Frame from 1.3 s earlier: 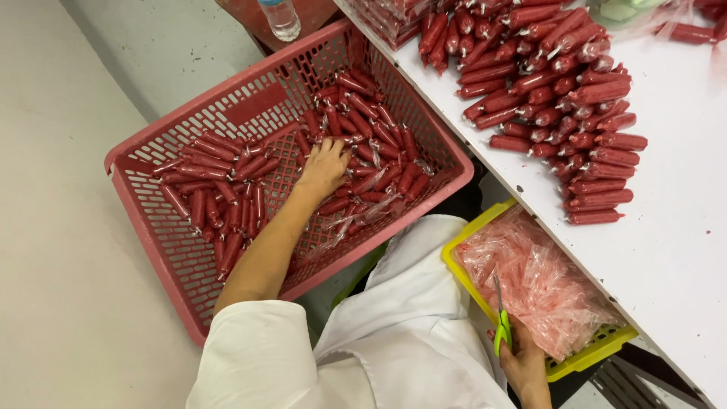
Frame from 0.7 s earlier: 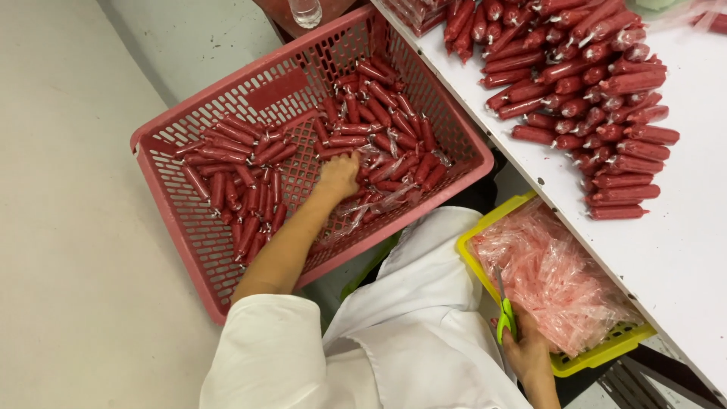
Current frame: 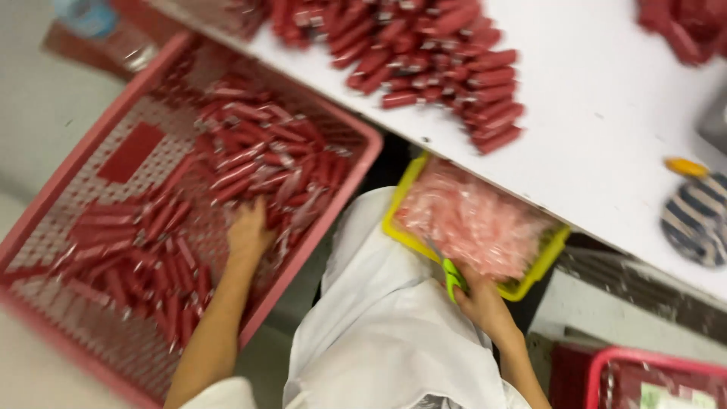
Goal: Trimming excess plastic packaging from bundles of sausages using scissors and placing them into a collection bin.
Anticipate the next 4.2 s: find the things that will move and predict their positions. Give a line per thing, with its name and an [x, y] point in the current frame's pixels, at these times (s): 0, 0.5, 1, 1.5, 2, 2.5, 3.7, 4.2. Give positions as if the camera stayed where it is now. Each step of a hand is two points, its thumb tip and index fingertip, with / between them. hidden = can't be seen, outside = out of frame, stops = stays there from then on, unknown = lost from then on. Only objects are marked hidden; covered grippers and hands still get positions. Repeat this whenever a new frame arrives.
green-handled scissors: [448, 267] [459, 264] [457, 271] [470, 278] [476, 288] [474, 283] [480, 282] [485, 284]
bunch of red wrapped sausages: hidden [272, 211] [292, 179] [446, 231] [458, 236] [462, 237] [477, 253] [474, 250]
left hand: [277, 227]/[260, 198] [276, 221]/[271, 192] [284, 174]/[302, 147] [448, 267]/[466, 226] [453, 257]/[466, 221] [462, 258]/[475, 222] [471, 278]/[507, 231] [468, 273]/[500, 229]
right hand: [455, 289]/[448, 261] [457, 280]/[458, 259] [460, 291]/[457, 264] [459, 302]/[470, 269] [472, 309]/[479, 281] [468, 305]/[478, 275] [472, 301]/[481, 270] [477, 305]/[487, 274]

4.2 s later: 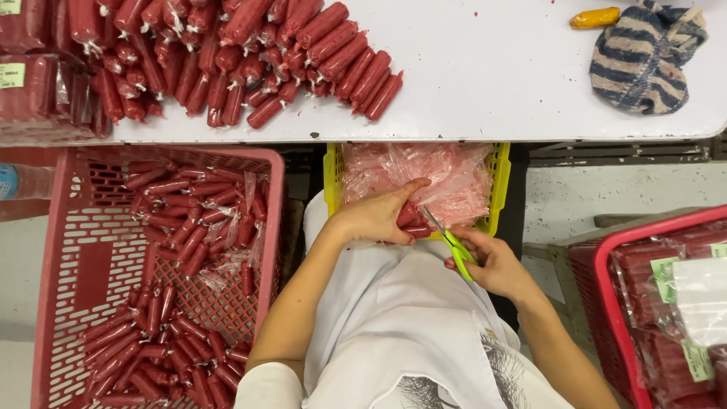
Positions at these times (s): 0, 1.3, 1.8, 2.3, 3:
green-handled scissors: [451, 240] [448, 241] [452, 237] [429, 227] [435, 232]
bunch of red wrapped sausages: [411, 219] [405, 220] [401, 225] [371, 182] [379, 184]
left hand: [412, 246]/[430, 185] [402, 246]/[415, 196] [398, 253]/[416, 206] [365, 161]/[370, 171] [377, 172]/[379, 170]
right hand: [452, 263]/[449, 229] [450, 265]/[444, 234] [450, 257]/[449, 230] [434, 249]/[439, 239] [444, 246]/[424, 240]

